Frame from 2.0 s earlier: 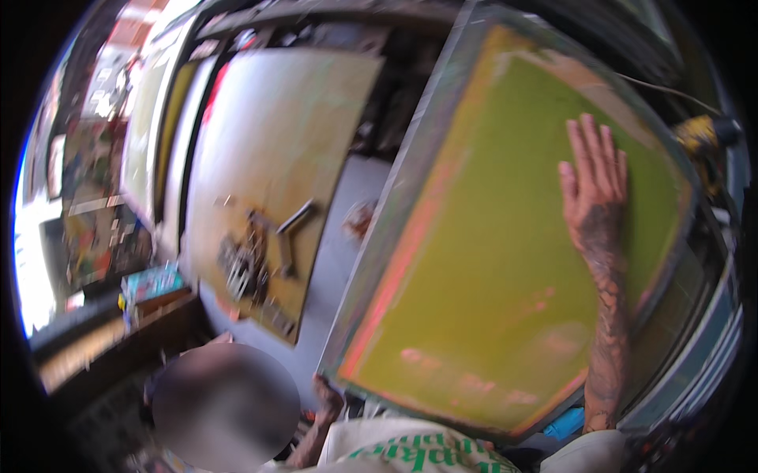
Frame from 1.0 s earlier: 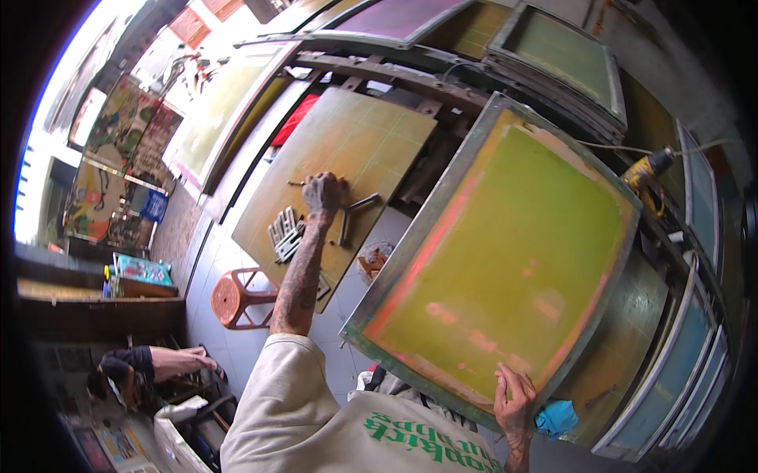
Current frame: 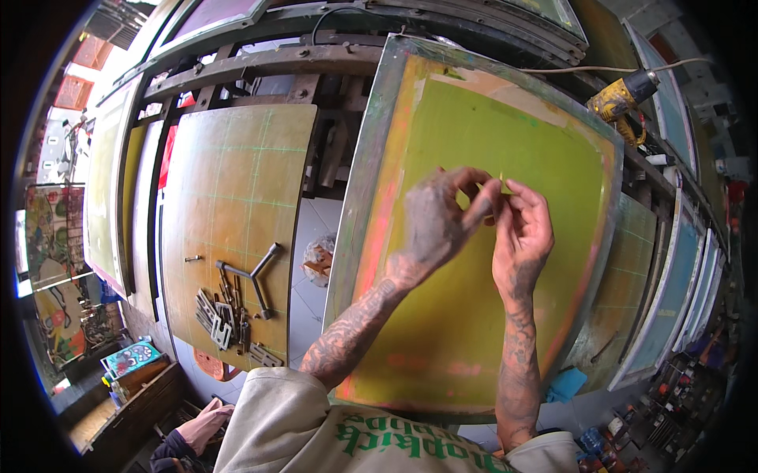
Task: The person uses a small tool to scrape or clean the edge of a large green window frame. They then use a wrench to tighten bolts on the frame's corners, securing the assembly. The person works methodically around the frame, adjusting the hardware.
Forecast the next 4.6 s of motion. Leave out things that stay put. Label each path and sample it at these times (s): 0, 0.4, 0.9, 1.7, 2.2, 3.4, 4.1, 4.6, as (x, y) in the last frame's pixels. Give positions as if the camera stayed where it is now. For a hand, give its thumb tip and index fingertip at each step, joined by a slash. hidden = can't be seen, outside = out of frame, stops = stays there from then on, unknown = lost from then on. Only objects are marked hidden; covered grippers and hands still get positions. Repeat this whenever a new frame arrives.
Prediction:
thin wooden pick: (501, 180) (450, 171) (424, 155) (428, 157) (423, 157) (422, 155) (436, 152) (431, 150)
left hand: (493, 191)/(482, 184) (402, 167)/(390, 141) (404, 168)/(390, 142) (402, 166)/(374, 124) (395, 166)/(352, 116) (405, 168)/(400, 149) (406, 154)/(406, 147) (305, 102)/(305, 98)
right hand: (503, 203)/(507, 183) (464, 178)/(464, 172) (439, 160)/(437, 156) (444, 160)/(442, 156) (439, 164)/(438, 160) (439, 163)/(437, 157) (446, 157)/(446, 153) (444, 156)/(445, 153)

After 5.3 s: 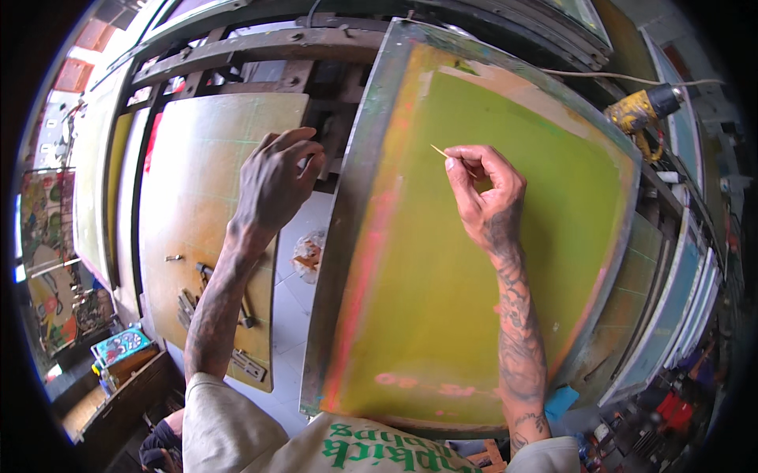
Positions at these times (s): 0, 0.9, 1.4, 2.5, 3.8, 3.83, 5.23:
thin wooden pick: (439, 151) (510, 119) (511, 120) (510, 117) (531, 95) stops
left hand: (317, 158)/(317, 146) (439, 131)/(419, 84) stops
right hand: (458, 159)/(457, 154) (512, 134)/(516, 136) (516, 134)/(519, 137) (512, 130)/(516, 130) (522, 111)/(526, 101) (522, 113)/(525, 104) (517, 109)/(523, 107)

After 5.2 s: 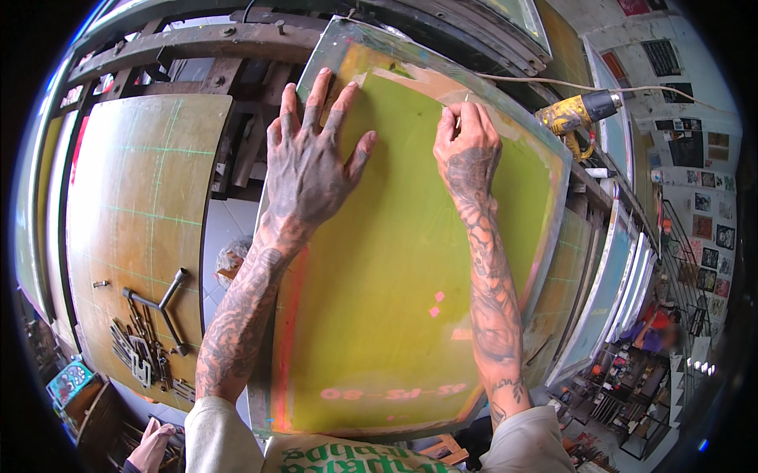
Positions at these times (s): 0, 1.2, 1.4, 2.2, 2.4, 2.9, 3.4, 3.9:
green mesh screen-printing frame: (405, 231) (405, 231) (405, 231) (405, 231) (405, 231) (405, 231) (405, 231) (404, 289)
thin wooden pick: (465, 98) (330, 358) (300, 415) hidden hidden hidden hidden (505, 361)
left hand: (367, 135)/(353, 86) (305, 398)/(305, 390) (275, 442)/(276, 437) (249, 297)/(249, 298) (259, 289)/(256, 289) (273, 287)/(263, 285) (274, 297)/(256, 294) (225, 380)/(240, 366)
right hand: (449, 113)/(456, 111) (320, 393)/(324, 378) (308, 452)/(305, 428) (549, 373)/(554, 368) (545, 376)/(547, 373) (539, 382)/(542, 378) (541, 389)/(542, 381) (493, 368)/(496, 360)

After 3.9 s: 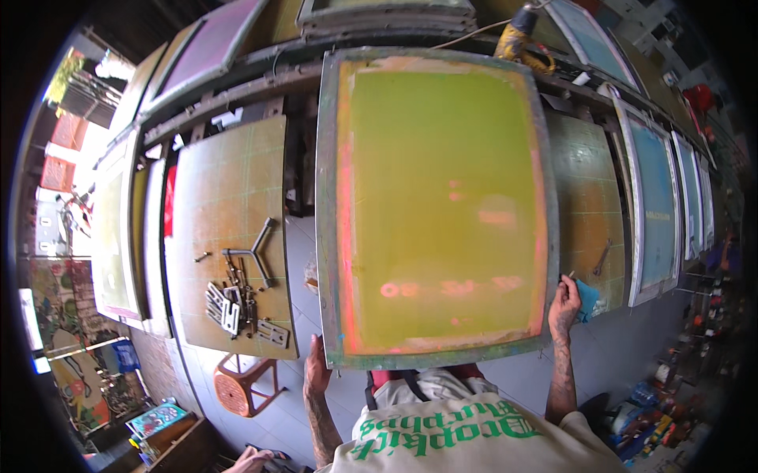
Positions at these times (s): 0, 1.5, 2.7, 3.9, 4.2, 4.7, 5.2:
green mesh screen-printing frame: (436, 207) (461, 59) outside (425, 219) (433, 228) (419, 260) (401, 266)
thin wooden pick: (571, 274) hidden hidden hidden (588, 247) stops
left hand: (311, 341)/(326, 332) (119, 212)/(78, 187) (260, 244)/(265, 248) (302, 266)/(285, 266) (311, 290)/(292, 282) (313, 334)/(294, 326) (272, 258)/(263, 267)
right hand: (562, 286)/(562, 277) (685, 158)/(673, 136) (596, 137)/(575, 118) (543, 227)/(549, 219) (604, 239)/(607, 238) (593, 238)/(597, 240) (558, 269)/(561, 258)

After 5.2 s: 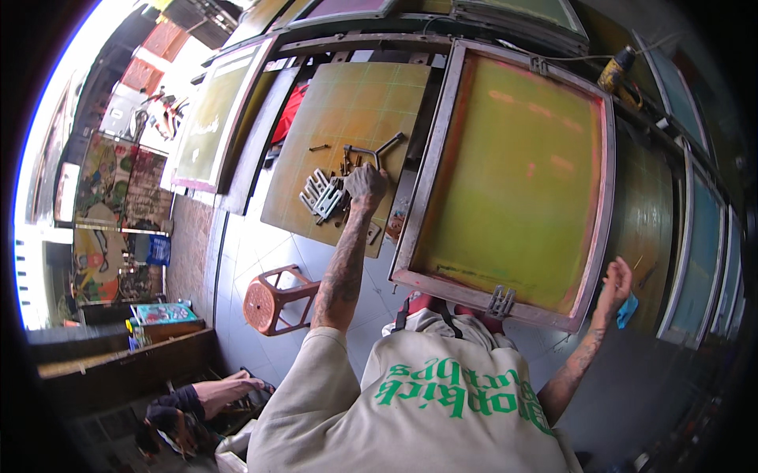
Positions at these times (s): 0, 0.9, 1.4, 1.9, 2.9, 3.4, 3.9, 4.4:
Y-shaped socket wrench: (375, 154) (485, 326) (515, 344) (514, 332) (511, 340) (495, 328) (491, 331) (499, 334)
left hand: (383, 170)/(369, 176) (482, 334)/(465, 344) (482, 325)/(490, 316) (489, 328)/(500, 315) (491, 326)/(508, 311) (486, 322)/(503, 313) (491, 326)/(501, 318) (487, 320)/(503, 314)
right hand: (613, 265)/(617, 260) (503, 322)/(516, 314) (519, 343)/(517, 337) (510, 326)/(513, 327) (505, 328)/(494, 334) (490, 331)/(492, 330) (483, 340)/(500, 337) (493, 320)/(506, 315)

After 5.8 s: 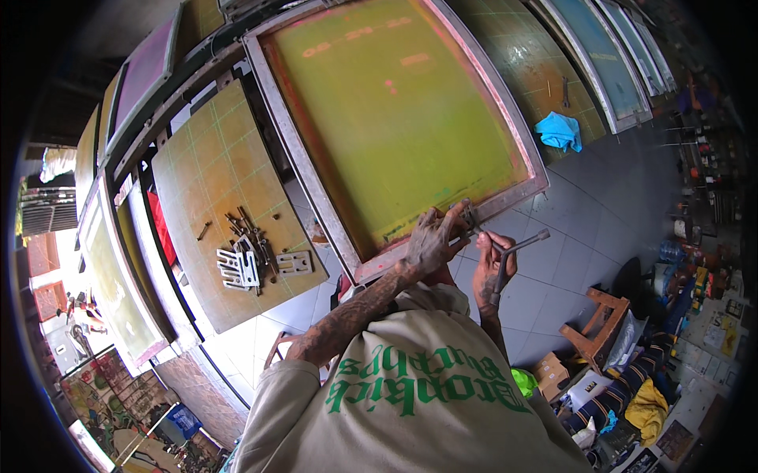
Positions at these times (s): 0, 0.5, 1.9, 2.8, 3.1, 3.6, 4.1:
Y-shaped socket wrench: (506, 252) (500, 228) (499, 233) (508, 221) (527, 219) (505, 227) (491, 228)
left hand: (465, 241)/(464, 202) (470, 237)/(475, 207) (475, 234)/(478, 209) (464, 236)/(463, 219) (467, 237)/(468, 227) (464, 239)/(466, 225) (459, 246)/(457, 231)
right hand: (484, 237)/(489, 235) (480, 226)/(487, 222) (482, 228)/(486, 226) (497, 221)/(493, 215) (516, 216)/(510, 210) (477, 223)/(483, 218) (472, 232)/(474, 225)

